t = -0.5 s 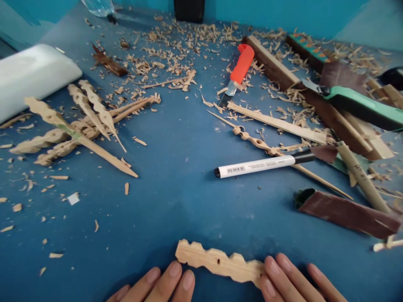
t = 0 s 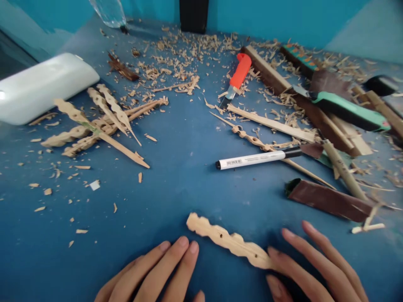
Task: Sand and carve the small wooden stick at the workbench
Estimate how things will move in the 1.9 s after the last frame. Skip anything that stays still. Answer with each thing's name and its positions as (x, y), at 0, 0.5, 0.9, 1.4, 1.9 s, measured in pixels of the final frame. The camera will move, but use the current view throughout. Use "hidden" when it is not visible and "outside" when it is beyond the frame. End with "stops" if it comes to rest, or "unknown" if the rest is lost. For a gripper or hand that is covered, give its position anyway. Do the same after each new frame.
wooden-handled carving tool: (344, 171) (344, 171) (337, 154) hidden hidden

